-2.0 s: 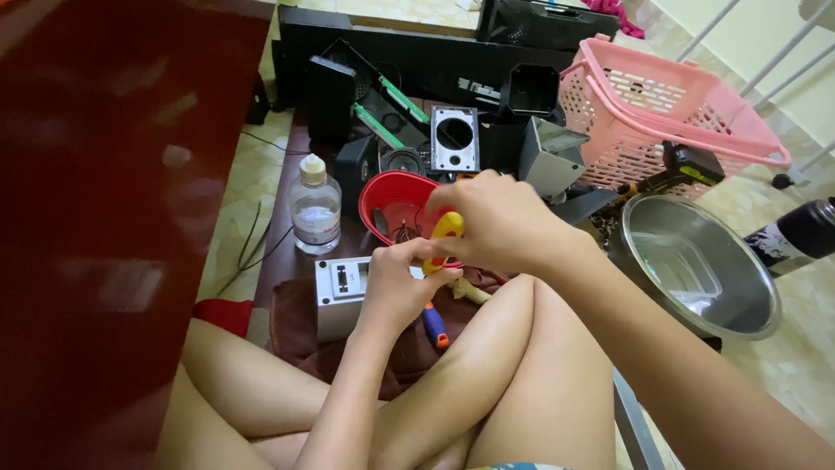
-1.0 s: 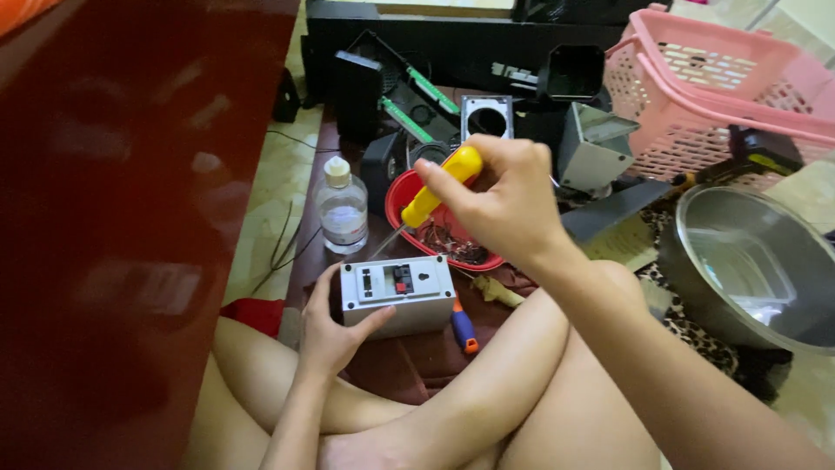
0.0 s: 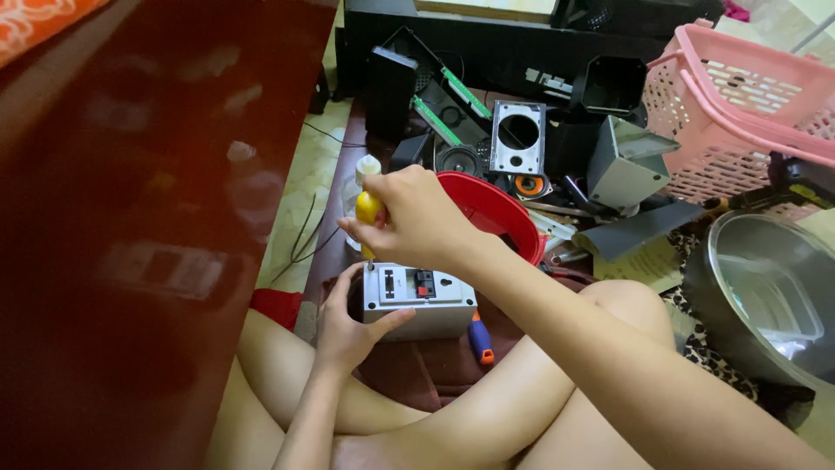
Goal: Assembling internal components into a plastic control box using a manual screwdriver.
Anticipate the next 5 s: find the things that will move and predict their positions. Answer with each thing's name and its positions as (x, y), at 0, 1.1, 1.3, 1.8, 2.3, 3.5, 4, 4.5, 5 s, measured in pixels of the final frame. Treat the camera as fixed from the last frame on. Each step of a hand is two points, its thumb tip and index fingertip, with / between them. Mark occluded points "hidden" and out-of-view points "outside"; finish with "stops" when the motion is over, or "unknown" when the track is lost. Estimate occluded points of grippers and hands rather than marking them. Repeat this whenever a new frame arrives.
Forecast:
left hand: (416, 315)/(369, 266) (385, 253)/(378, 235) (385, 254)/(376, 236) (387, 247)/(373, 225) (396, 251)/(381, 220) (385, 245)/(375, 228) (386, 240)/(372, 229) (383, 246)/(365, 237) (385, 238)/(371, 235)
right hand: (345, 225)/(367, 214) (346, 206)/(384, 196) (357, 220)/(374, 203) (341, 207)/(378, 196) (381, 236)/(357, 209) (362, 232)/(359, 225) (363, 216)/(384, 202) (350, 229)/(345, 203) (362, 242)/(351, 230)

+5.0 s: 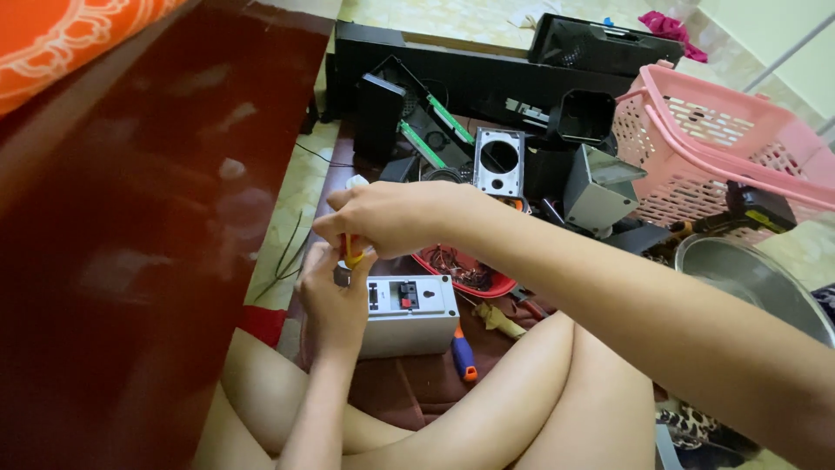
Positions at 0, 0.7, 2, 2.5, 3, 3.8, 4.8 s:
left hand: (375, 253)/(362, 250) (360, 250)/(356, 231) (365, 260)/(373, 254) (352, 274)/(354, 253) (357, 257)/(338, 250) (370, 258)/(343, 256) (362, 251)/(349, 248)
right hand: (354, 257)/(344, 245) (332, 222)/(358, 213) (342, 224)/(377, 219) (344, 237)/(355, 221) (324, 262)/(332, 244) (345, 266)/(332, 264) (343, 262)/(333, 235)

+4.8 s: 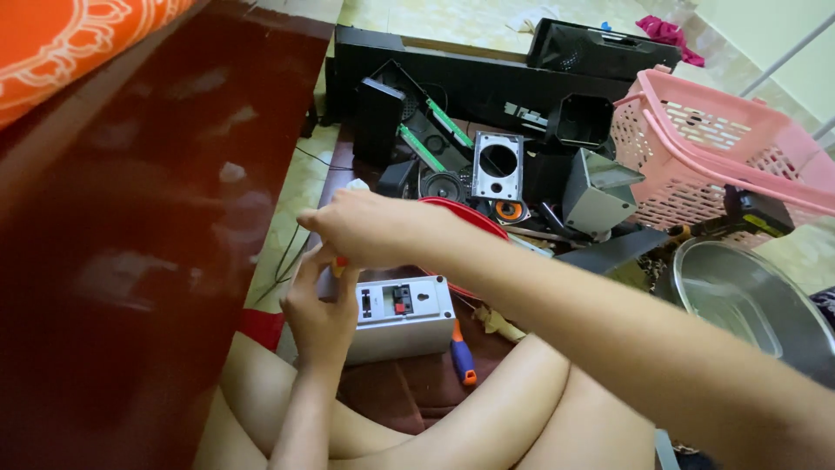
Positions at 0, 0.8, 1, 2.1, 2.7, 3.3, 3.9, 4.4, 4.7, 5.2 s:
yellow-handled screwdriver: (341, 262) hidden hidden hidden (339, 257) (346, 260) (347, 265) (337, 262) (346, 265) (345, 244)
left hand: (357, 253)/(343, 250) (356, 252)/(338, 245) (340, 249)/(326, 231) (339, 248)/(341, 253) (350, 262)/(336, 244) (360, 258)/(346, 247) (360, 261)/(338, 248) (355, 260)/(344, 250) (365, 258)/(340, 251) (358, 272)/(346, 246)
right hand: (337, 264)/(327, 237) (316, 225)/(362, 227) (322, 224)/(352, 229) (301, 227)/(352, 228) (339, 250)/(317, 233) (330, 228)/(350, 224) (312, 228)/(355, 222) (316, 253)/(319, 232) (312, 258)/(341, 233) (322, 253)/(338, 227)

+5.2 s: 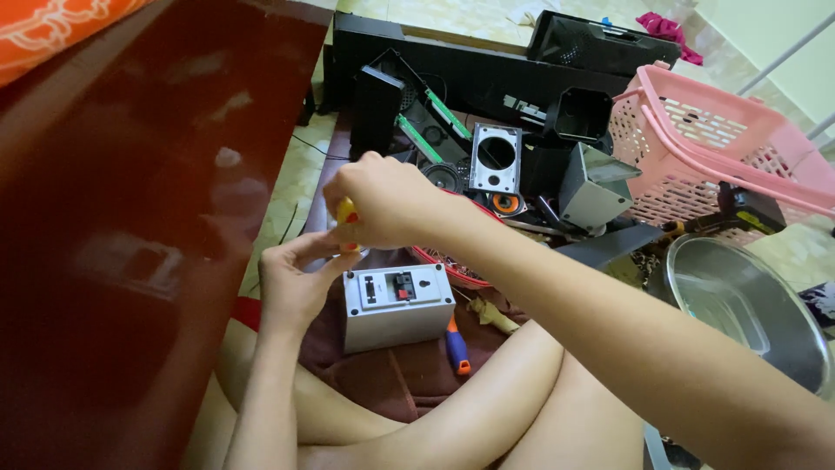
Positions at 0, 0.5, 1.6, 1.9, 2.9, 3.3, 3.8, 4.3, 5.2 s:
yellow-handled screwdriver: (348, 232) (371, 225) (373, 263) (379, 265) (372, 266) (373, 264) (365, 262) (366, 272) (369, 270)
left hand: (361, 261)/(349, 234) (388, 340)/(350, 256) (388, 334)/(352, 268) (387, 333)/(352, 268) (382, 315)/(380, 282) (379, 302)/(376, 290) (377, 298)/(381, 280) (392, 307)/(388, 281) (391, 292)/(384, 265)
right hand: (326, 241)/(341, 215) (349, 223)/(371, 212) (346, 259)/(371, 250) (352, 266)/(375, 255) (357, 293)/(351, 272) (344, 272)/(370, 253) (353, 255)/(380, 243) (354, 286)/(349, 264) (339, 258)/(385, 246)

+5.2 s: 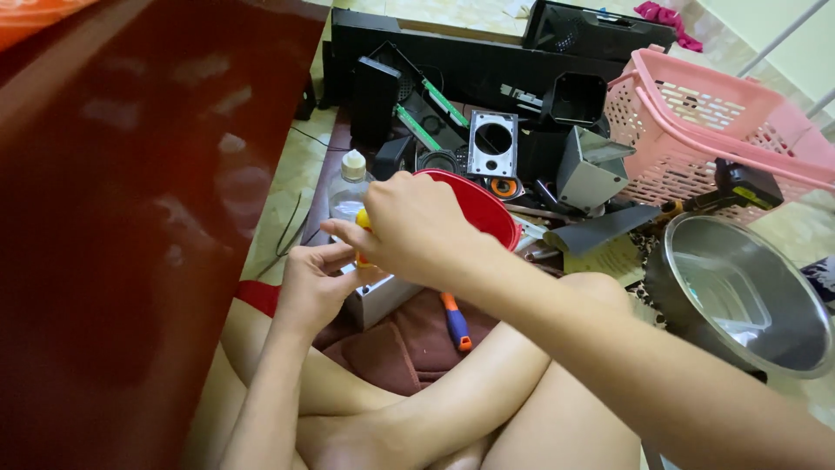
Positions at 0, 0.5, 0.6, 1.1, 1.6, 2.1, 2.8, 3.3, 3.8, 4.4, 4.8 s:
right hand: (334, 235)/(379, 224) (368, 243)/(352, 225) (375, 244)/(344, 226) (356, 234)/(370, 217) (358, 226)/(376, 209) (351, 226)/(382, 213) (345, 234)/(362, 215) (340, 225)/(375, 203) (343, 236)/(375, 213) (347, 234)/(366, 212) (348, 241)/(358, 220)

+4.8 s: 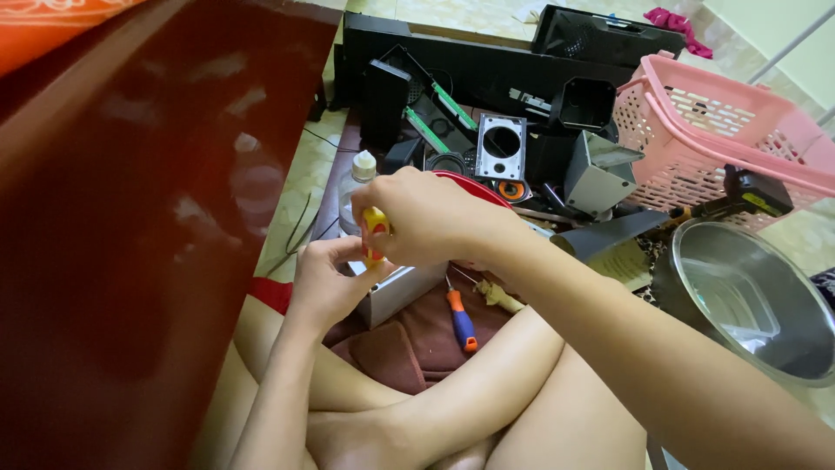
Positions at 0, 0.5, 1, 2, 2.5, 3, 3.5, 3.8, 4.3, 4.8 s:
yellow-handled screwdriver: (374, 242) (375, 241) (374, 245) (484, 305) (454, 317) (436, 320) (440, 320) hidden hidden hidden
silver plastic speaker box: (397, 286) (397, 286) (397, 286) (408, 265) (418, 265) (416, 265) (414, 260) (415, 265) (424, 273) (427, 280)
left hand: (389, 272)/(388, 255) (393, 272)/(388, 255) (391, 276)/(388, 259) (419, 295)/(379, 236) (425, 291)/(388, 244) (424, 286)/(389, 244) (422, 270)/(376, 248) (432, 262)/(390, 271) (436, 271)/(397, 276) (433, 277)/(393, 278)
right hand: (356, 244)/(366, 223) (358, 236)/(375, 210) (346, 231)/(392, 215) (515, 280)/(525, 297) (476, 301)/(486, 317) (450, 331)/(475, 300) (466, 259)/(475, 262) (460, 241)/(447, 250) (462, 243)/(436, 253) (464, 257)/(453, 245)

